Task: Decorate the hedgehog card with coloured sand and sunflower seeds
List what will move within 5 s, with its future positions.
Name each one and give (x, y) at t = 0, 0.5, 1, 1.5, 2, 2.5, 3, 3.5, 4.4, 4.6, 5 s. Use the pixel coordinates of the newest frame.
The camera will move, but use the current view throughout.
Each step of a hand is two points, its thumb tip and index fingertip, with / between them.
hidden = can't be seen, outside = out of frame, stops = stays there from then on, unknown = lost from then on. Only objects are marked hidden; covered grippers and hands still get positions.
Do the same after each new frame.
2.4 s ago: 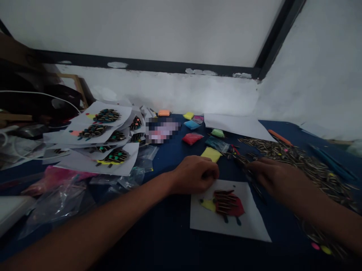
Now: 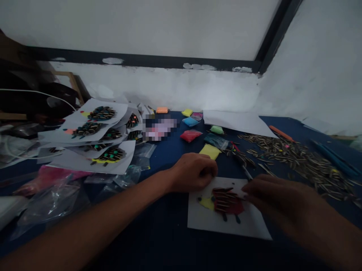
striped sunflower seed: hidden hidden hidden hidden (247, 180) (244, 187) (241, 192) (237, 193) (234, 192) (234, 192) hidden
left hand: (207, 175)/(214, 178) (207, 175)/(214, 178) (207, 175)/(214, 179) (207, 175)/(214, 178) (206, 175)/(214, 179) (207, 175)/(214, 178) (204, 174)/(223, 178) (207, 176)/(234, 184) (209, 181)/(233, 191) (211, 182)/(233, 190) (209, 176)/(229, 178)
right hand: (246, 191)/(242, 196) (254, 164)/(247, 161) (255, 168)/(253, 166) (255, 171)/(249, 164) (250, 181)/(244, 182) (246, 186)/(243, 191) (244, 191)/(240, 196) (244, 193)/(236, 198) (240, 194)/(235, 202) (240, 194)/(236, 202) (255, 182)/(244, 182)

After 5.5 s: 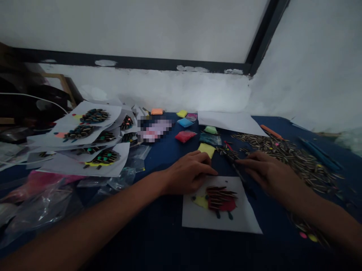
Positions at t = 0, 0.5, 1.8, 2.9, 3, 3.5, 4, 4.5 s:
striped sunflower seed: hidden hidden hidden hidden hidden hidden (242, 185) (228, 204)
right hand: (247, 167)/(236, 163) (249, 161)/(244, 162) unknown

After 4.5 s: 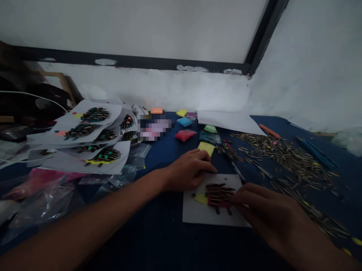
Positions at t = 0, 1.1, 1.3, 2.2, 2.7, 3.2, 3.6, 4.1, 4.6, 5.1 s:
striped sunflower seed: hidden hidden hidden hidden (241, 198) (234, 200) (233, 200) hidden hidden hidden
right hand: (239, 202)/(226, 205) (255, 185)/(246, 187) (266, 172)/(263, 177) (262, 176)/(257, 177) (246, 196)/(238, 203) (242, 200)/(231, 205) (240, 201)/(230, 208) (263, 179)/(252, 180) (256, 163)/(251, 167) (250, 162)/(247, 166)

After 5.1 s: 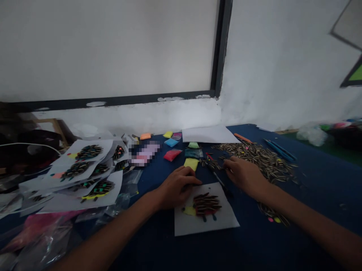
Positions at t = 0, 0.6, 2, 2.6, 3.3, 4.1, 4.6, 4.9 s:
striped sunflower seed: hidden (218, 202) (210, 210) hidden hidden hidden hidden hidden
striped sunflower seed: hidden hidden hidden hidden hidden (227, 194) (217, 214) (213, 215)
right hand: (228, 168)/(226, 172) (223, 199)/(220, 205) (217, 207)/(210, 215) (243, 183)/(235, 188) (235, 187)/(238, 193) (232, 194)/(231, 200) (224, 211)/(220, 221) (221, 212)/(214, 219)

